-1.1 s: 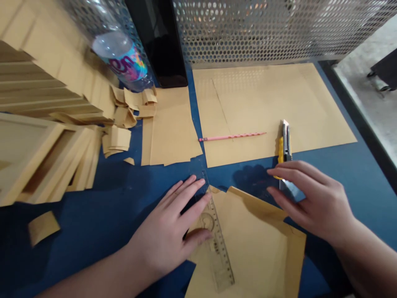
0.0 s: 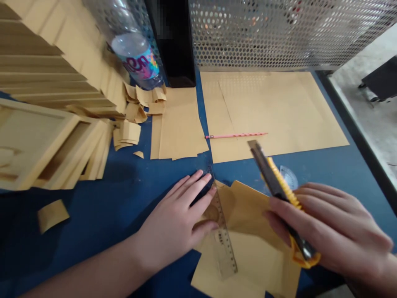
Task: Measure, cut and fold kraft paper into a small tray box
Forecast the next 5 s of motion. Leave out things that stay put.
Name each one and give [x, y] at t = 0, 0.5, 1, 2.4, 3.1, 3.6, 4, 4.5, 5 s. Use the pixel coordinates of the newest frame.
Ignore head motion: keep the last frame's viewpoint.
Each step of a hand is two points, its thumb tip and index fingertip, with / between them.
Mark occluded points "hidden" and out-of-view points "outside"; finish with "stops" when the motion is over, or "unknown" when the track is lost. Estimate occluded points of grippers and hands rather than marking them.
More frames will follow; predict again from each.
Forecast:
yellow utility knife: [283, 201] [244, 227] [238, 223] [234, 229] [237, 236] [238, 237] [250, 238] [253, 204] [258, 201]
clear plastic ruler: [220, 219] [220, 219] [220, 219] [220, 219] [220, 219] [220, 219] [220, 219] [216, 226] [217, 224]
right hand: [272, 207]/[264, 208] [247, 225]/[235, 215] [240, 224]/[234, 213] [232, 228]/[226, 221] [236, 235]/[229, 230] [236, 236]/[232, 235] [245, 235]/[234, 223] [244, 204]/[238, 190] [246, 200]/[241, 186]

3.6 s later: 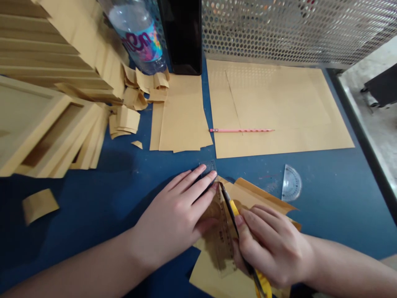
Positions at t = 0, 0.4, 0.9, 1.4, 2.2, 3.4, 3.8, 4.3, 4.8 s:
yellow utility knife: [243, 237] [257, 240] [259, 202] [262, 199] [264, 200] outside outside [282, 295] outside
clear plastic ruler: [218, 217] [218, 217] [217, 223] [220, 221] [222, 215] [206, 235] [201, 236] [201, 232] [202, 231]
kraft paper tray blank with folded flaps: [244, 240] [244, 240] [244, 240] [244, 240] [244, 240] [271, 235] [261, 220] stops
left hand: [215, 209]/[218, 188] [216, 212]/[218, 190] [217, 219]/[221, 193] [216, 216]/[223, 186] [154, 134]/[140, 107] [207, 252]/[213, 231] [205, 258]/[209, 232] [211, 263]/[208, 233] [209, 261]/[209, 231]
right hand: [240, 236]/[235, 234] [251, 236]/[239, 222] [249, 202]/[245, 188] [251, 198]/[247, 184] [255, 198]/[250, 184] [271, 284]/[280, 274] [251, 290]/outside [252, 272]/[250, 262] [253, 278]/[250, 268]

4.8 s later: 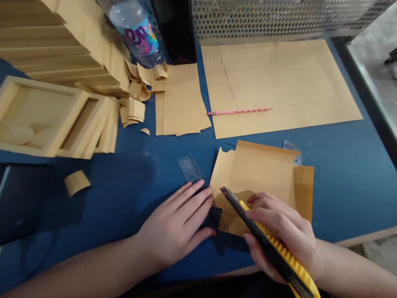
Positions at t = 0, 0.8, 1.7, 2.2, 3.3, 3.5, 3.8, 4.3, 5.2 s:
yellow utility knife: [268, 244] [263, 243] [255, 255] [255, 254] [250, 254] [245, 252] [243, 252] [261, 245] [281, 237]
clear plastic ruler: [206, 200] [205, 201] [205, 201] [205, 200] [206, 200] [206, 201] [205, 201] [205, 201] [210, 211]
kraft paper tray blank with folded flaps: [261, 189] [263, 187] [264, 187] [258, 185] [258, 185] [258, 185] [258, 185] [258, 185] [258, 177]
left hand: [214, 224]/[213, 201] [213, 223]/[213, 201] [213, 221]/[213, 201] [213, 221]/[213, 201] [213, 220]/[213, 201] [213, 220]/[213, 201] [214, 221]/[212, 201] [213, 226]/[212, 202] [213, 233]/[226, 222]
right hand: [251, 234]/[246, 220] [250, 231]/[243, 222] [239, 241]/[239, 241] [238, 242]/[239, 241] [238, 239]/[240, 251] [237, 236]/[244, 259] [236, 243]/[249, 268] [250, 229]/[245, 236] [286, 236]/[276, 238]

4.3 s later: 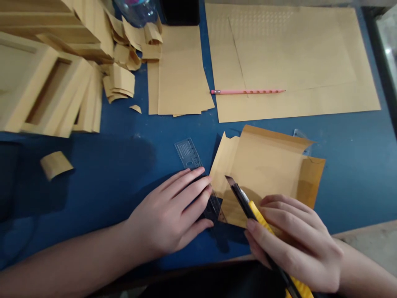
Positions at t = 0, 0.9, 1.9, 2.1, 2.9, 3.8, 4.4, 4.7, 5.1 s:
yellow utility knife: [267, 240] [286, 230] [303, 161] [292, 149] [311, 149] [288, 217] [290, 212] stops
clear plastic ruler: [205, 190] [210, 201] [205, 228] [214, 214] [249, 160] [243, 155] stops
kraft paper tray blank with folded flaps: [264, 176] [265, 168] [240, 140] [236, 142] [227, 135] stops
left hand: [213, 216]/[212, 191] [213, 223]/[227, 213] outside/[225, 272] unknown
right hand: [255, 223]/[249, 230] [291, 230]/[280, 231] [293, 160]/[289, 146] [279, 155]/[279, 135] [293, 148]/[303, 131] [285, 214]/[297, 233] [297, 209]/[292, 220] [294, 206]/[289, 218] [296, 205]/[292, 220]

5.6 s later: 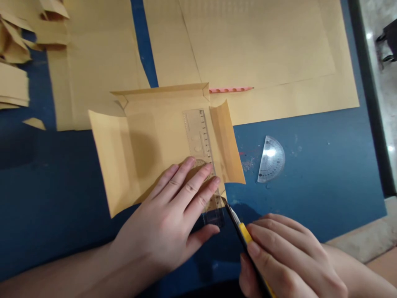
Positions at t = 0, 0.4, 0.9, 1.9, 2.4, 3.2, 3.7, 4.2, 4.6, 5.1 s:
yellow utility knife: [250, 248] [251, 248] [249, 248] [242, 251] [252, 246] [269, 236] [272, 230] [265, 231] stops
clear plastic ruler: [204, 169] [204, 169] [204, 168] [202, 168] [199, 169] [187, 189] stops
left hand: [219, 221]/[217, 181] [219, 223]/[218, 181] [218, 221]/[216, 179] [219, 220]/[216, 178] [219, 227]/[213, 181] [217, 217]/[217, 198] stops
right hand: [258, 239]/[249, 259] [253, 239]/[253, 258] [246, 244]/[252, 263] [249, 248]/[255, 276] unknown

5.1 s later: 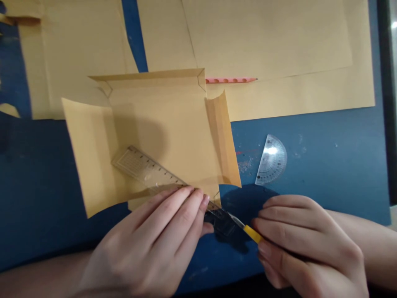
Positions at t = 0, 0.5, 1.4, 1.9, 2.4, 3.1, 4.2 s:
yellow utility knife: [257, 238] [253, 236] [253, 237] [254, 235] [253, 236] [254, 235] [278, 164]
clear plastic ruler: [174, 190] [174, 191] [174, 191] [174, 191] [173, 191] [173, 191] [193, 207]
left hand: [208, 222]/[207, 201] [208, 223]/[207, 200] [206, 219]/[206, 199] [206, 220]/[205, 199] [207, 222]/[206, 200] [205, 219]/[207, 198] [206, 200]/[221, 192]
right hand: [257, 231]/[264, 255] [254, 233]/[261, 257] [254, 232]/[257, 250] [254, 236]/[260, 255] [252, 234]/[255, 253] [257, 234]/[266, 257] [292, 154]/[281, 144]

